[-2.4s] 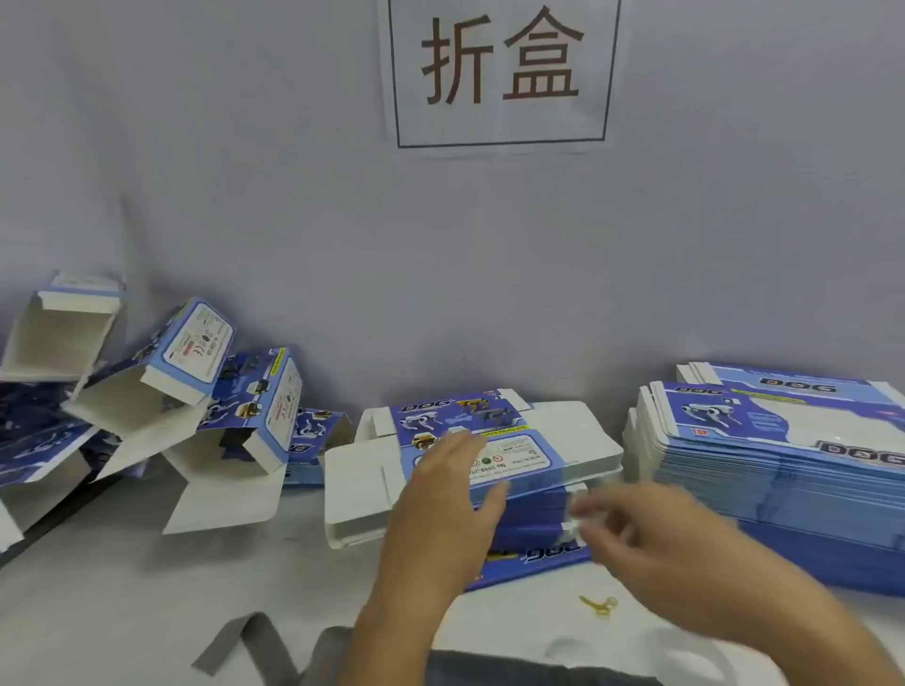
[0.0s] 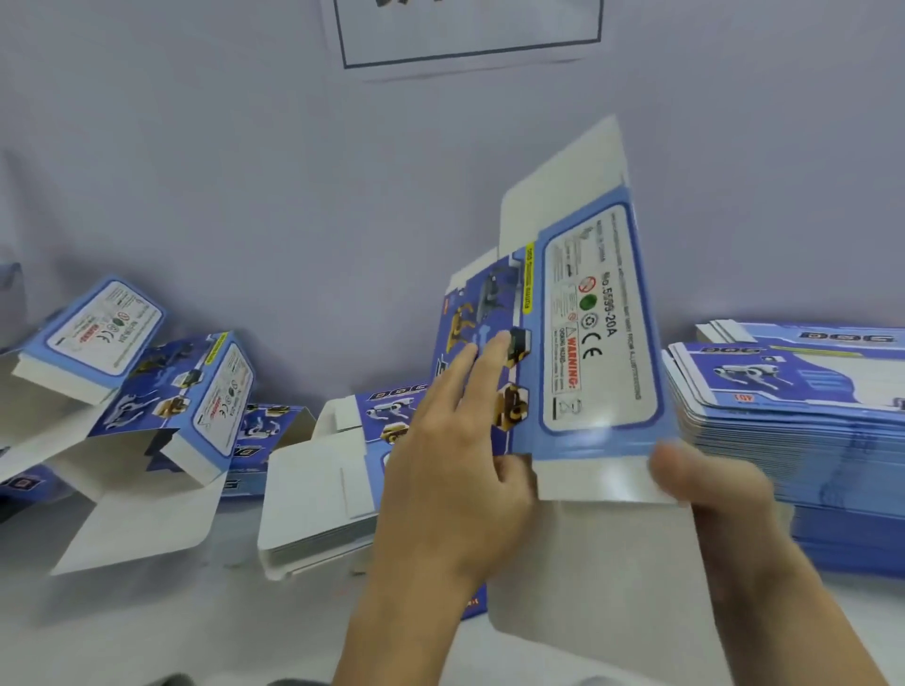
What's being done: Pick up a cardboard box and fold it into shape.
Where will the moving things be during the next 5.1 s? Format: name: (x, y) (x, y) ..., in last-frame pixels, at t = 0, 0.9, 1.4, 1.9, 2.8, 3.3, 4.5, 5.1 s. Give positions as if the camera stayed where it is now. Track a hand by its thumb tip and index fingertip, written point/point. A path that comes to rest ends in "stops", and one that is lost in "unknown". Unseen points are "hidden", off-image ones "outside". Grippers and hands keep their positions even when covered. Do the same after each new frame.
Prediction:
blue robot dog cardboard box: (566, 368) (507, 340) (501, 332) (567, 350) (533, 445) (521, 444) (526, 471) (530, 457)
left hand: (500, 450)/(512, 314) (467, 397)/(367, 313) (533, 410)/(401, 298) (492, 436)/(482, 326) (513, 394)/(402, 268) (507, 364)/(447, 280) (444, 366)/(453, 343) (466, 314)/(390, 234)
right hand: (571, 443)/(521, 413) (586, 459)/(595, 294) (604, 371)/(556, 370) (567, 344)/(534, 348) (558, 362)/(612, 274) (527, 374)/(576, 285) (590, 369)/(594, 375) (593, 356)/(648, 204)

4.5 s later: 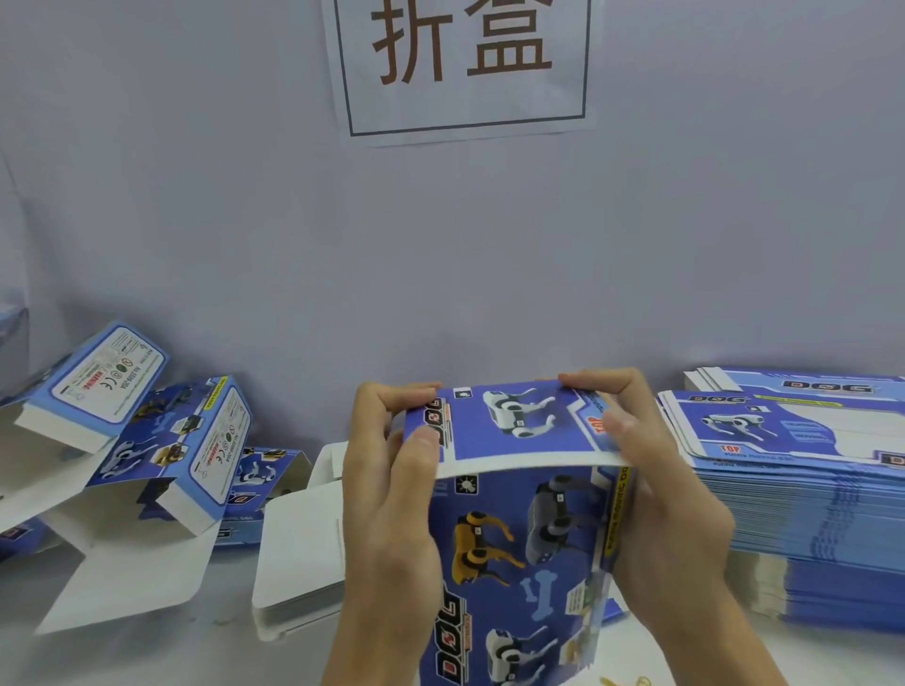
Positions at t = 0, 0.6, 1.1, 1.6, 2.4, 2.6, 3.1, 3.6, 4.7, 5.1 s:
blue robot dog cardboard box: (520, 530) (524, 521) (523, 554) (522, 573) (507, 588) (506, 593) (505, 596) (500, 557) (534, 538) (527, 543)
left hand: (442, 434)/(451, 408) (463, 392)/(394, 309) unknown
right hand: (580, 428)/(583, 438) (579, 435)/(627, 286) unknown

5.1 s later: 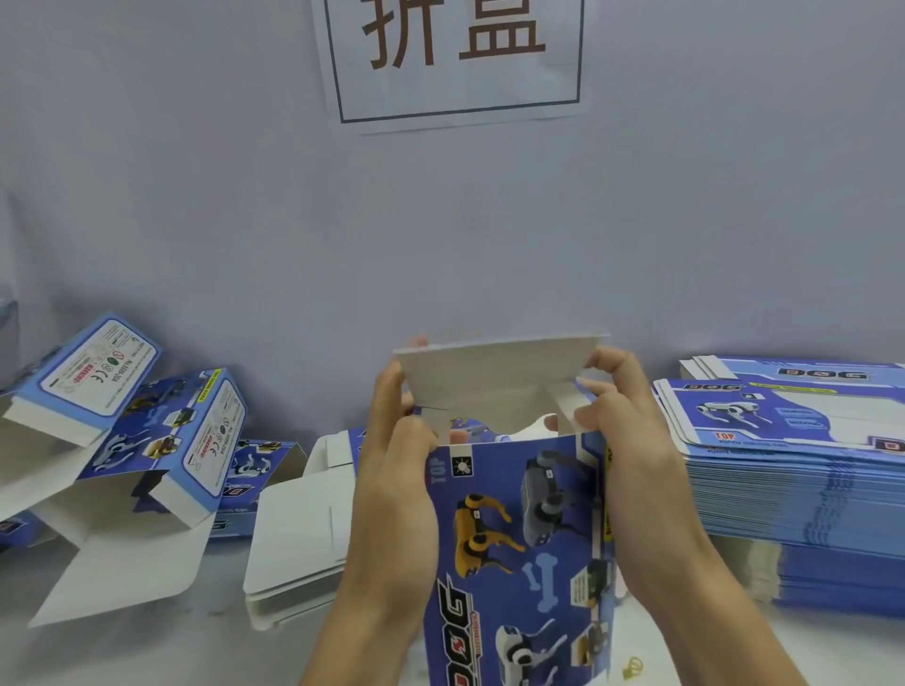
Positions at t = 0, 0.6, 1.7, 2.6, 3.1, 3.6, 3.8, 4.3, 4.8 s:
blue robot dog cardboard box: (519, 530) (516, 527) (510, 532) (524, 520) (552, 421) (572, 348) (492, 472) (501, 499) (507, 536)
left hand: (427, 401)/(442, 345) (430, 405)/(447, 374) (486, 424)/(482, 411) (499, 446)/(474, 372) unknown
right hand: (573, 399)/(551, 375) (566, 399)/(540, 371) (571, 422)/(561, 420) (591, 414)/(582, 416) (531, 344)/(502, 389) (585, 370)/(590, 340) (524, 482)/(526, 376) (521, 417)/(566, 309) (562, 414)/(526, 417)

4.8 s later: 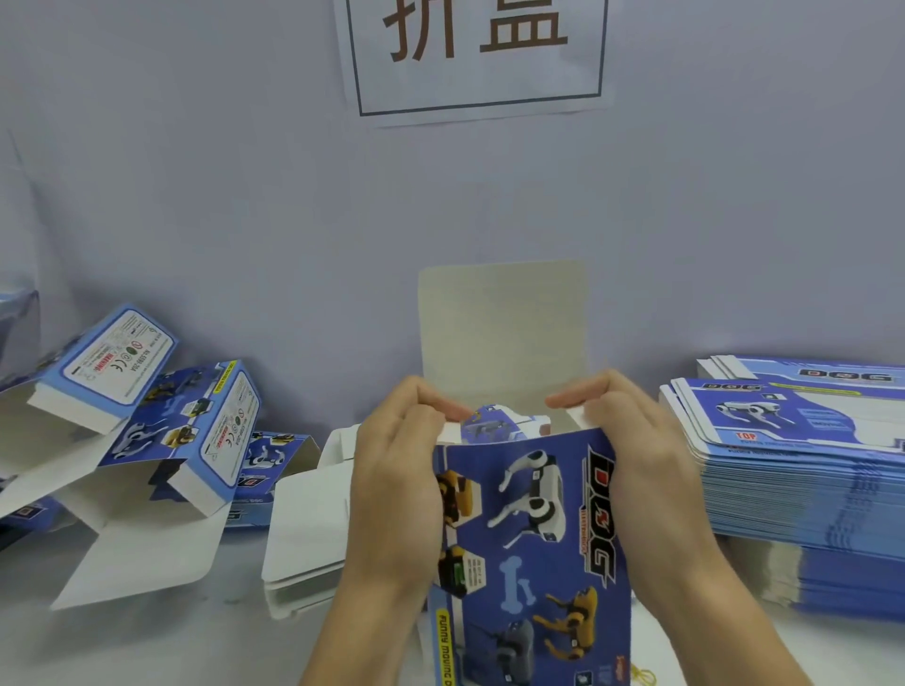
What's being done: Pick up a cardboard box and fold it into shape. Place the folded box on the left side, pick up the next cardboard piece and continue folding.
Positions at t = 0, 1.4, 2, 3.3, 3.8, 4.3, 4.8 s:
blue robot dog cardboard box: (530, 530) (541, 517) (537, 567) (585, 579) (597, 590) (640, 530) outside
left hand: (435, 406)/(466, 423) (496, 401)/(432, 319) (442, 455)/(443, 440) (481, 422)/(489, 406) (496, 449)/(510, 442) (542, 586)/(520, 465) (392, 390)/(338, 324)
right hand: (586, 409)/(549, 411) (634, 426)/(585, 328) (641, 387)/(541, 439) (580, 424)/(549, 400) (569, 448)/(562, 444) (710, 382)/(720, 344) (705, 422)/(680, 379)

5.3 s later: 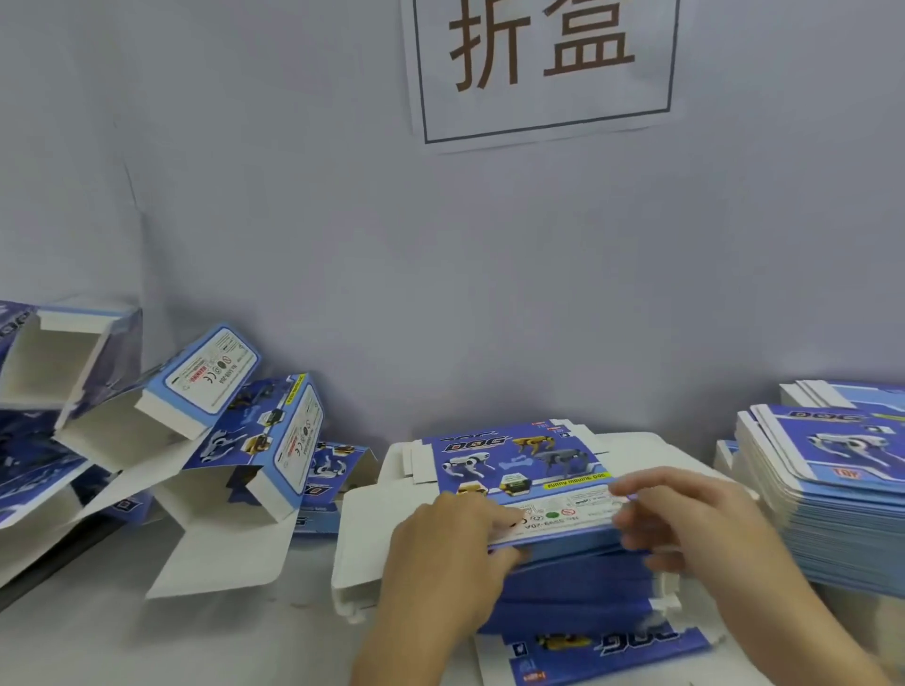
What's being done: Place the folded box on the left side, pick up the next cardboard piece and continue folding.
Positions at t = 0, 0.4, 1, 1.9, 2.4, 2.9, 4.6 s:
blue robot dog cardboard box: (523, 488) (543, 266) (615, 412) (575, 395) (533, 361) (600, 371) (608, 487)
left hand: (522, 524)/(519, 478) (486, 381)/(511, 391) (550, 510)/(586, 381) (530, 482)/(502, 338) (477, 426)/(416, 369) (530, 444)/(489, 330) (558, 411)/(538, 366)
right hand: (638, 497)/(603, 501) (627, 430)/(623, 393) (614, 596)/(593, 443) (624, 645)/(554, 424) (597, 489)/(584, 357) (654, 506)/(618, 401) (662, 395)/(620, 368)

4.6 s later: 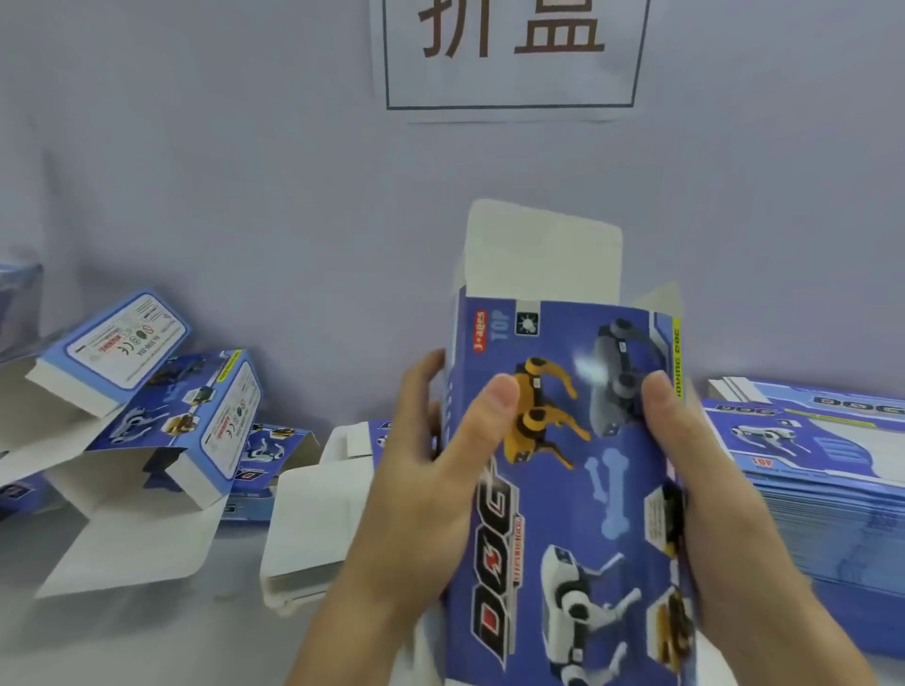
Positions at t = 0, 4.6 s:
blue robot dog cardboard box: (566, 474) (482, 575)
left hand: (515, 394)/(494, 349) (459, 465)/(465, 445)
right hand: (613, 383)/(575, 355) (551, 475)/(547, 463)

